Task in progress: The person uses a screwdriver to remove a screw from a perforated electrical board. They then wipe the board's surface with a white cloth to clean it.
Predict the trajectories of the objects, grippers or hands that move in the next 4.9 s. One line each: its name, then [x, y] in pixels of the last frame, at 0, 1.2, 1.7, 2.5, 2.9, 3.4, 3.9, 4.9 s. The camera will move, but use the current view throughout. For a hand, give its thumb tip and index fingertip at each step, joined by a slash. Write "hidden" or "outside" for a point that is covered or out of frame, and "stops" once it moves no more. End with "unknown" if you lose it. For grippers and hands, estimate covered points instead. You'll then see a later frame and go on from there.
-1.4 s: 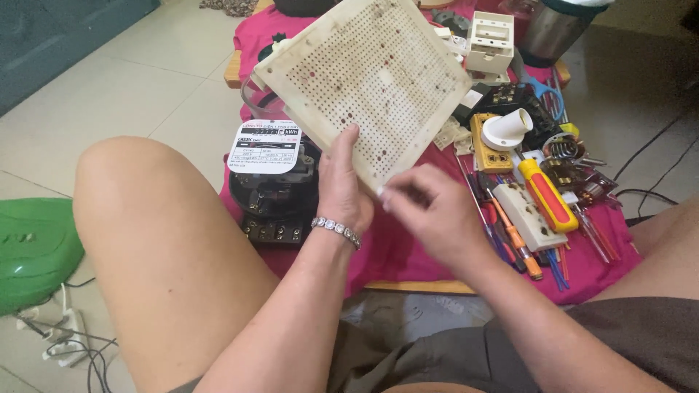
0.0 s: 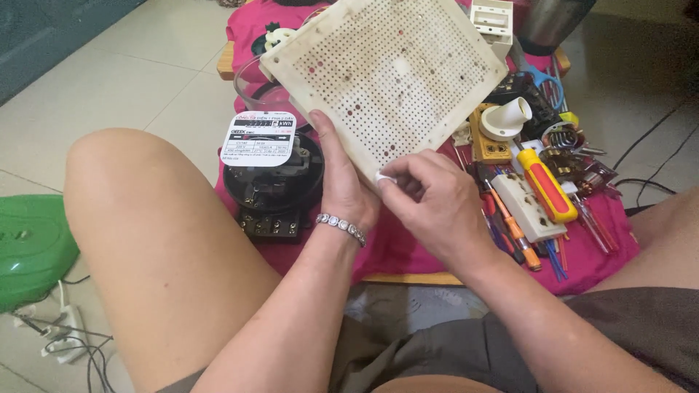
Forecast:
cream perforated electrical board: [382, 70] [379, 77] [428, 89] [422, 100] [415, 94] [416, 94] [411, 97] [441, 112]
small white cloth wad: [383, 178] [400, 167] [384, 163] [368, 195] [365, 191] [366, 192] [370, 193] [372, 135]
left hand: [307, 106]/[351, 102] [298, 110]/[346, 106] [346, 102]/[396, 121] [325, 117]/[363, 109] [321, 116]/[358, 108] [321, 120]/[360, 113] [317, 120]/[355, 112] [347, 120]/[382, 113]
right hand: [381, 184]/[384, 175] [402, 172]/[402, 162] [390, 162]/[384, 149] [382, 200]/[373, 192] [373, 190]/[370, 182] [378, 191]/[376, 183] [381, 194]/[378, 185] [385, 142]/[375, 129]

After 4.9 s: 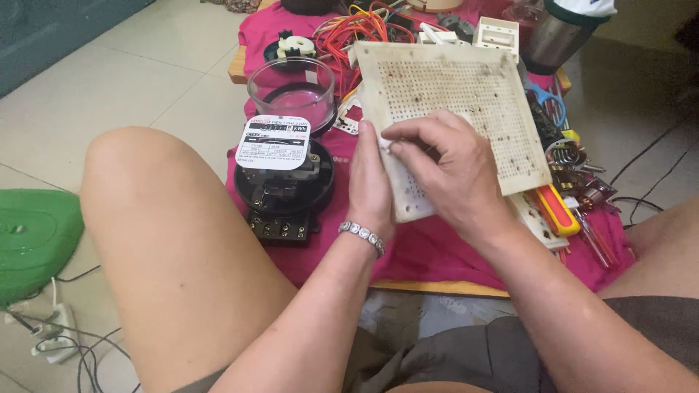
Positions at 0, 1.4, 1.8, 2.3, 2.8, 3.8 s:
cream perforated electrical board: [450, 124] [462, 178] [475, 212] [486, 213] [489, 214] [458, 235]
small white cloth wad: [386, 143] [402, 124] [421, 139] [434, 124] [445, 119] [427, 127]
left hand: [360, 127]/[392, 123] [375, 123]/[395, 148] [419, 134]/[410, 170] [430, 140]/[429, 176] [432, 142]/[431, 180] [416, 150]/[411, 149]
right hand: [398, 150]/[389, 137] [408, 132]/[406, 122] [428, 145]/[424, 137] [443, 128]/[439, 121] [452, 127]/[449, 118] [434, 128]/[429, 127]

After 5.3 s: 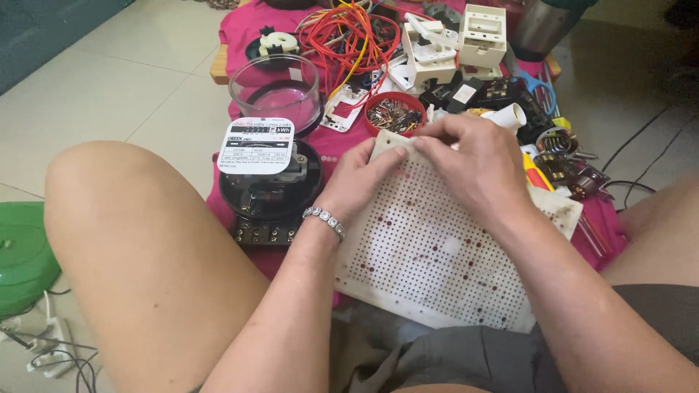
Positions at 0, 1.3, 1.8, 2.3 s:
cream perforated electrical board: [452, 237] [474, 218] [475, 216] [405, 144]
small white cloth wad: [415, 142] [401, 136] [402, 144] [497, 136]
left hand: [405, 156]/[403, 156] [371, 126]/[382, 140] [368, 125]/[379, 139] [282, 109]/[317, 115]
right hand: [425, 144]/[422, 135] [407, 136]/[407, 133] [407, 147]/[408, 143] [502, 138]/[507, 135]

